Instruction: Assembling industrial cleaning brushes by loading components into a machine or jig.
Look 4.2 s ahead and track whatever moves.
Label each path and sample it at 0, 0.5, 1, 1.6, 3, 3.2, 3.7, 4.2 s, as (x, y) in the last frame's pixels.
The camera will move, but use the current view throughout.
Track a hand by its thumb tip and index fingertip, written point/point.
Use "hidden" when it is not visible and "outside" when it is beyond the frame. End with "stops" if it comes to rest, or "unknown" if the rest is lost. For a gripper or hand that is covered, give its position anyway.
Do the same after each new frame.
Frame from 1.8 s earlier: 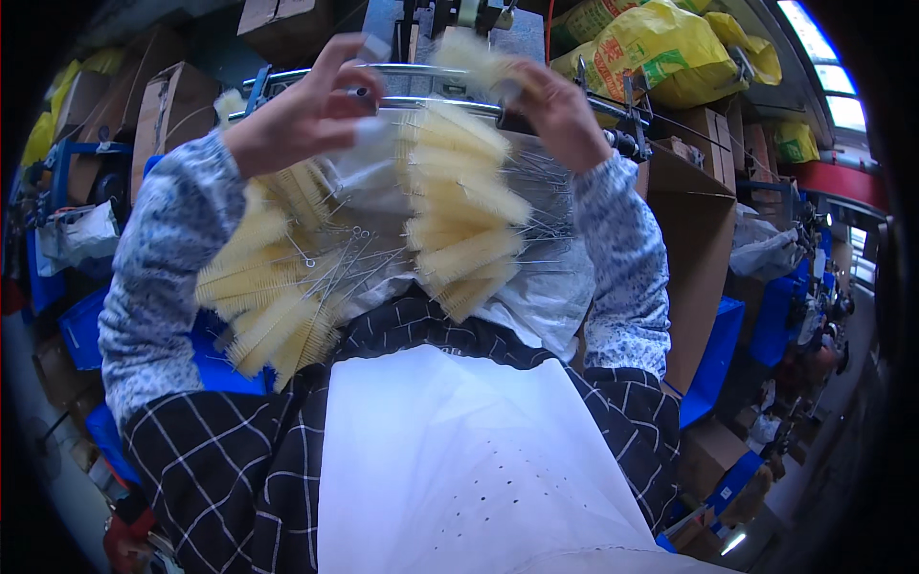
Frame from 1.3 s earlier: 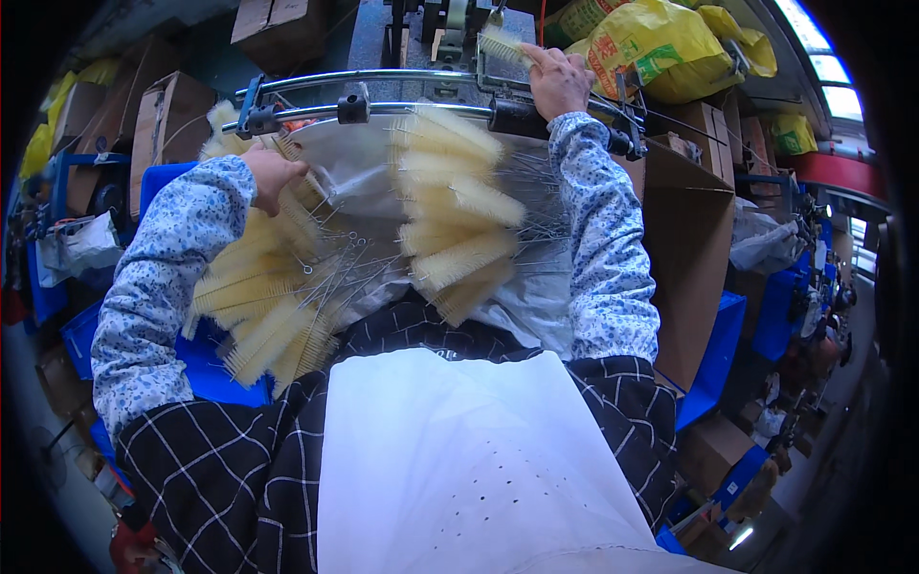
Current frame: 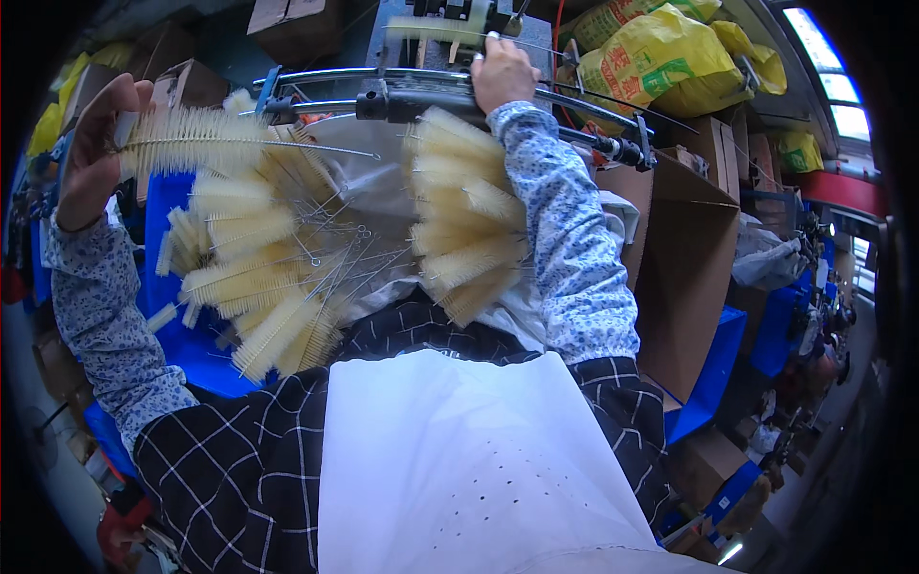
yellow wire-handled bottle brush: (438, 30) (537, 47) (563, 76) hidden hidden hidden hidden hidden
yellow wire-handled bottle brush: (201, 142) (165, 112) (470, 105) (529, 55) (536, 50) (524, 45) (440, 28) (540, 51)
sliding metal carriage with black grip: (431, 92) (540, 114) (566, 135) (566, 135) (537, 115) (525, 111) (422, 93) (543, 119)
left hand: (110, 168)/(131, 91) (59, 155)/(84, 70) (421, 72)/(440, 23) (499, 224)/(505, 147) (485, 259)/(502, 184) unknown
right hand: (479, 58)/(493, 44) (579, 77)/(583, 61) (634, 119)/(621, 106) (555, 76)/(548, 62) (578, 83)/(592, 61) (563, 78)/(577, 60) (480, 55)/(492, 41) (576, 80)/(583, 67)

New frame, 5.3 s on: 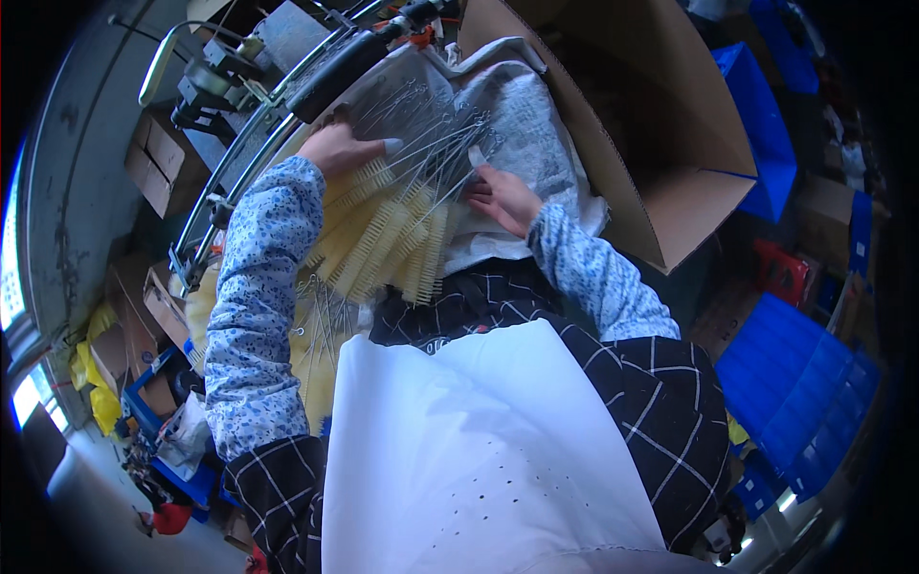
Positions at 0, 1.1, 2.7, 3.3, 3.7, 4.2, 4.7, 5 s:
bunch of slim trimmed yellow brushes: (385, 227) (412, 242) (676, 132) (582, 115) hidden hidden hidden hidden
pile of fluffy yellow brushes: (309, 337) (309, 337) (309, 337) (309, 337) (309, 337) (309, 337) (309, 337) (212, 396)
slim yellow bottle brush: hidden hidden (387, 79) (387, 79) (407, 79) (576, 97) hidden hidden
left hand: (396, 149)/(349, 123) (441, 191)/(415, 158) (154, 384)/(162, 379) (130, 385)/(139, 382) (164, 402)/(172, 387) (209, 390)/(212, 372) (207, 365)/(214, 351) (216, 350)/(216, 335)
right hand: (476, 161)/(463, 174) (458, 180)/(450, 149) (744, 139)/(734, 129) (642, 148)/(644, 161) (548, 68)/(550, 46) (617, 63)/(610, 40) (360, 195)/(353, 187) (326, 281)/(326, 278)

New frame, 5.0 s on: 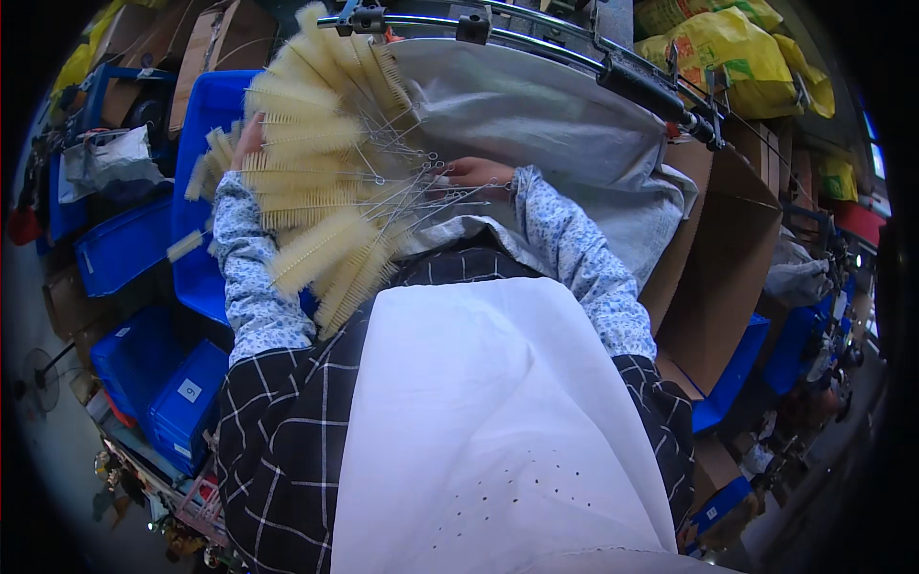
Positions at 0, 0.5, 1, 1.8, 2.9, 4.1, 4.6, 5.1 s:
pile of fluffy yellow brushes: (316, 165) (308, 171) (329, 185) (346, 183) (361, 151) (360, 145) (373, 141) (373, 141)
yellow wire-handled bottle brush: hidden hidden hidden (598, 153) (466, 96) (561, 196) (669, 157) (606, 106)
left hand: (253, 120)/(264, 108) (275, 122)/(284, 109) (298, 113)/(309, 101) (301, 97)/(319, 78) (304, 39)/(319, 42) (400, 249)/(426, 211) (400, 303)/(426, 258) (326, 133)/(348, 75)
right hand: (442, 184)/(433, 180) (426, 178)/(417, 172) (457, 219)/(449, 208) (623, 232)/(612, 212) (451, 126)/(458, 93) (579, 224)/(572, 213) (660, 188)/(652, 177) (628, 117)/(602, 104)

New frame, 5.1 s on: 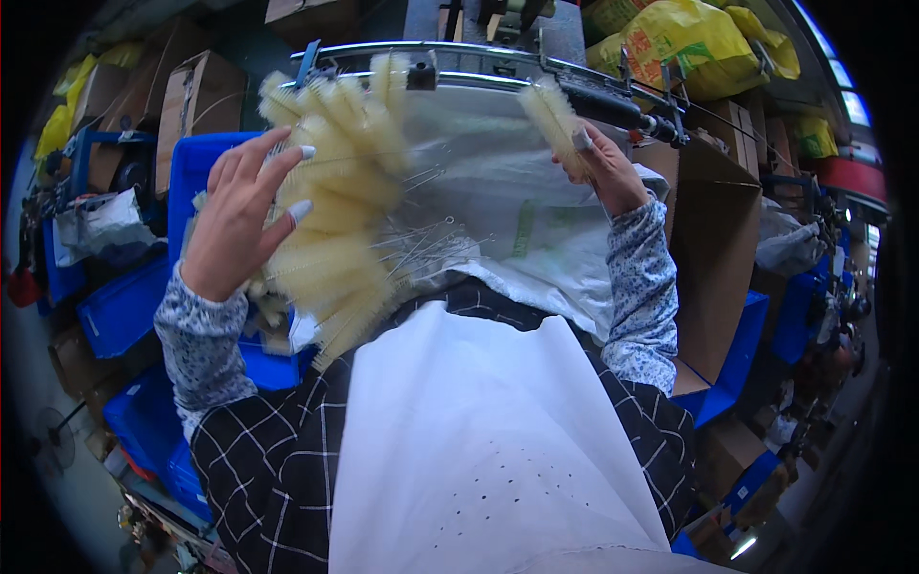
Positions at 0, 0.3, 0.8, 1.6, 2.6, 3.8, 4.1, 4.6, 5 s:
sliding metal carriage with black grip: (592, 95) (592, 95) (592, 95) (592, 95) (516, 79) (598, 94) stops
yellow wire-handled bottle brush: (556, 126) (588, 57) (560, 39) (557, 32) (502, 19) (612, 93) (490, 231) stops
yellow wire-handled bottle brush: hidden hidden (354, 165) (334, 95) (346, 140) (413, 130) (468, 161) (560, 35) (558, 34)
left hand: (292, 204)/(301, 151) (367, 140)/(382, 105) (358, 146)/(379, 125) (251, 104)/(287, 46) (259, 146)/(258, 88) (304, 100)/(364, 43) (444, 167)/(460, 110) (267, 215)/(265, 173) (234, 197)/(238, 156)
right hand: (576, 134)/(553, 124) (609, 84)/(602, 56) (594, 58)/(580, 37) (579, 40)/(561, 22) (550, 46)/(560, 30) (680, 132)/(667, 107) (504, 184)/(473, 159) (585, 56)/(577, 39) (587, 50)/(573, 33)

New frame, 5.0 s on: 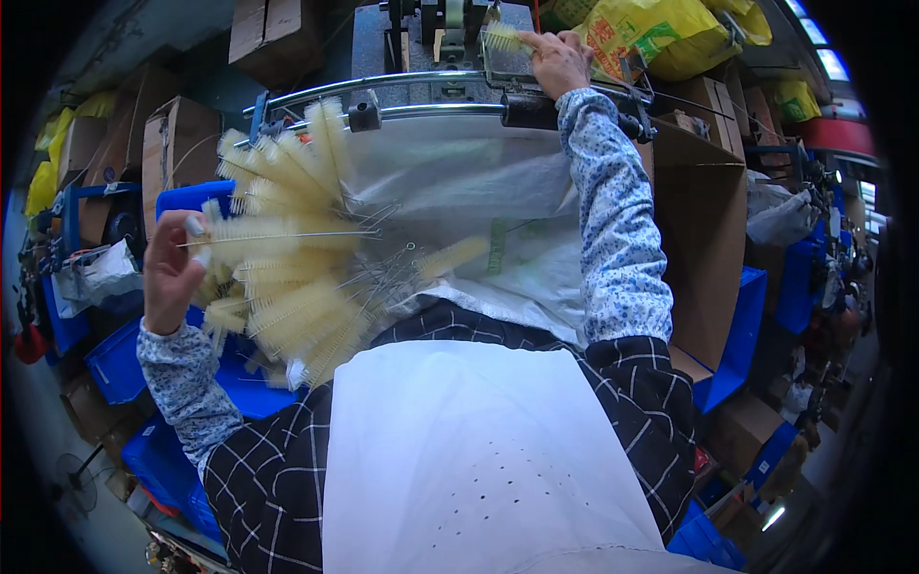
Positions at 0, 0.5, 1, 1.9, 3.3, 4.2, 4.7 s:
sliding metal carriage with black grip: (531, 103) (541, 102) (477, 96) (555, 99) (536, 103) stops
yellow wire-handled bottle brush: (507, 37) (524, 37) (466, 28) (536, 30) (497, 249) stops
yellow wire-handled bottle brush: (256, 238) (270, 221) (263, 213) (304, 193) (514, 42) (510, 43) (506, 33)
yellow wire-handled bottle brush: hidden hidden hidden hidden (310, 236) (287, 245) (300, 242)
left hand: (204, 260)/(200, 224) (202, 244)/(195, 198) (189, 251)/(181, 196) (225, 202)/(233, 140) (288, 254)/(296, 221) (247, 276)/(256, 216) (255, 277)/(263, 213)
right hand: (538, 50)/(522, 35) (569, 61)/(580, 39) (512, 52)/(521, 33) (599, 46)/(602, 38) (545, 56)/(527, 38) (539, 59)/(528, 43) (534, 44)/(519, 25)

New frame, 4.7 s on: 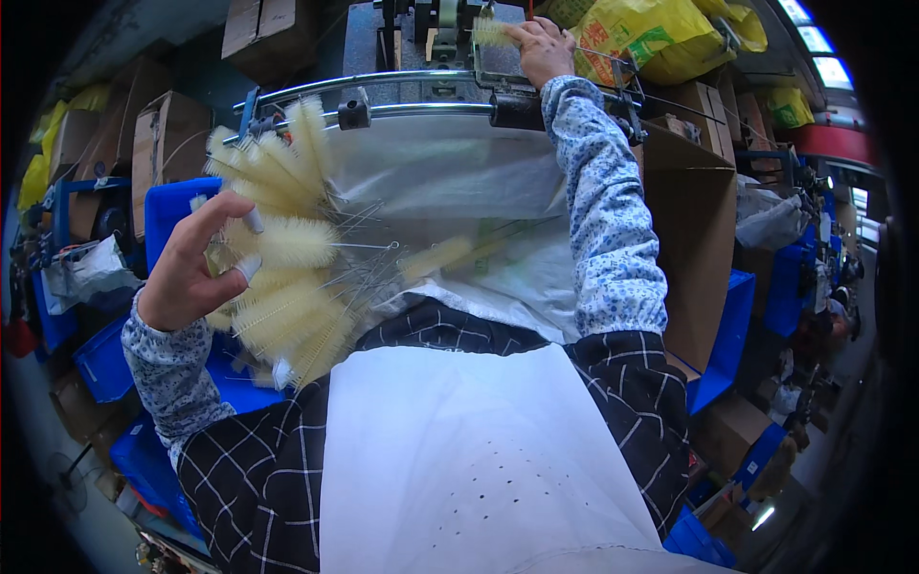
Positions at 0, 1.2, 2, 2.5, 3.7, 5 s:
sliding metal carriage with black grip: (521, 103) (451, 99) (516, 107) (516, 107) (525, 100) (527, 99)
yellow wire-handled bottle brush: (494, 33) (442, 30) (549, 97) (428, 233) stops
yellow wire-handled bottle brush: (287, 241) (289, 228) (320, 222) (484, 65) (510, 35) (506, 30)
yellow wire-handled bottle brush: hidden hidden hidden hidden (274, 275) (255, 279)
left hand: (242, 276)/(251, 212) (215, 276)/(239, 218) (258, 245)/(266, 163) (286, 319)/(280, 252) (232, 313)/(210, 271) (193, 309)/(173, 255)
right hand: (521, 44)/(507, 25) (488, 52)/(494, 37) (624, 129)/(610, 110) (513, 105)/(503, 88) (546, 55)/(552, 26) (560, 53)/(564, 40)

